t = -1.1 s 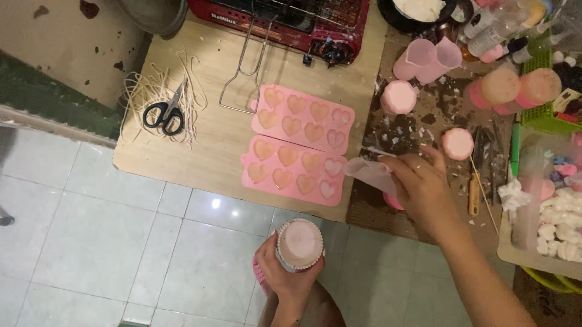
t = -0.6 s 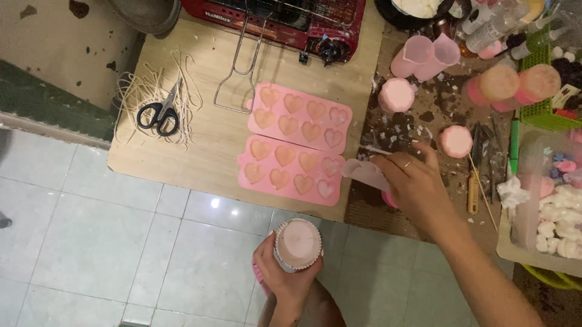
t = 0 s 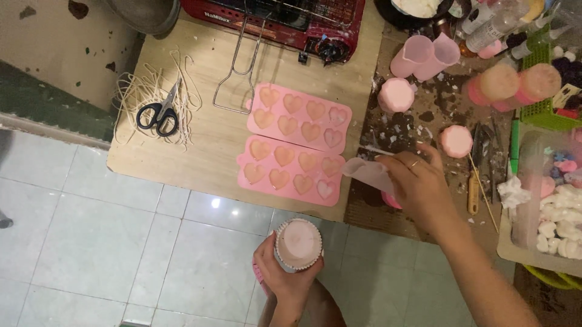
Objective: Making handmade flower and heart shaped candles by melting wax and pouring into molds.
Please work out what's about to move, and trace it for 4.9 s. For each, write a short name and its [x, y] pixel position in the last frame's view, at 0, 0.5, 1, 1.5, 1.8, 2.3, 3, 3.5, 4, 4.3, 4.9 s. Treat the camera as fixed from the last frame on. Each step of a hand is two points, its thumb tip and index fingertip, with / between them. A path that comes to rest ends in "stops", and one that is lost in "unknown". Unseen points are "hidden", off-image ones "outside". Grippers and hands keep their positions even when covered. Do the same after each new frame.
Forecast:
translucent plastic pouring cup: [370, 174] [372, 193] [363, 195] [369, 192] [376, 189] [379, 186] [361, 184] [357, 183] [391, 236] [398, 193] [431, 83]
white cup with fluted rim: [298, 244] [298, 243] [300, 244] [299, 246] [299, 247] [300, 250] [295, 247] [284, 253] [334, 262] [389, 213] [418, 94]
left hand: [315, 253]/[272, 234] [315, 252]/[272, 233] [316, 253]/[273, 234] [317, 254]/[274, 235] [318, 255]/[273, 236] [318, 258]/[273, 239] [314, 253]/[267, 236] [309, 256]/[251, 236] [357, 265]/[296, 226] [395, 227]/[350, 172] [410, 132]/[386, 71]
right hand: [393, 176]/[382, 159] [396, 189]/[385, 177] [378, 203]/[361, 186] [381, 209]/[361, 189] [383, 213]/[362, 192] [385, 214]/[360, 194] [366, 201]/[349, 184] [380, 182]/[377, 169] [435, 237]/[441, 218] [430, 205]/[431, 193] [435, 111]/[439, 103]

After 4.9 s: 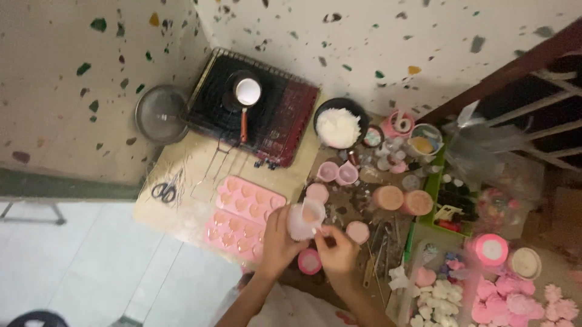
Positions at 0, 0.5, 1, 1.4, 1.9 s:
translucent plastic pouring cup: [307, 218] [299, 173] [296, 169] [302, 169] [302, 169]
white cup with fluted rim: [296, 225] [296, 180] [295, 172] [300, 172] [300, 172]
small metal saucepan with wooden handle: [246, 92] [246, 92] [246, 92] [253, 82] [250, 85]
left hand: [306, 240]/[287, 203] [310, 190]/[285, 166] [295, 182]/[278, 170] [261, 124]/[244, 119] [249, 111]/[240, 114]
right hand: [318, 231]/[324, 225] [309, 185]/[311, 180] [330, 170]/[329, 163] [335, 128]/[338, 111] [337, 119]/[340, 111]

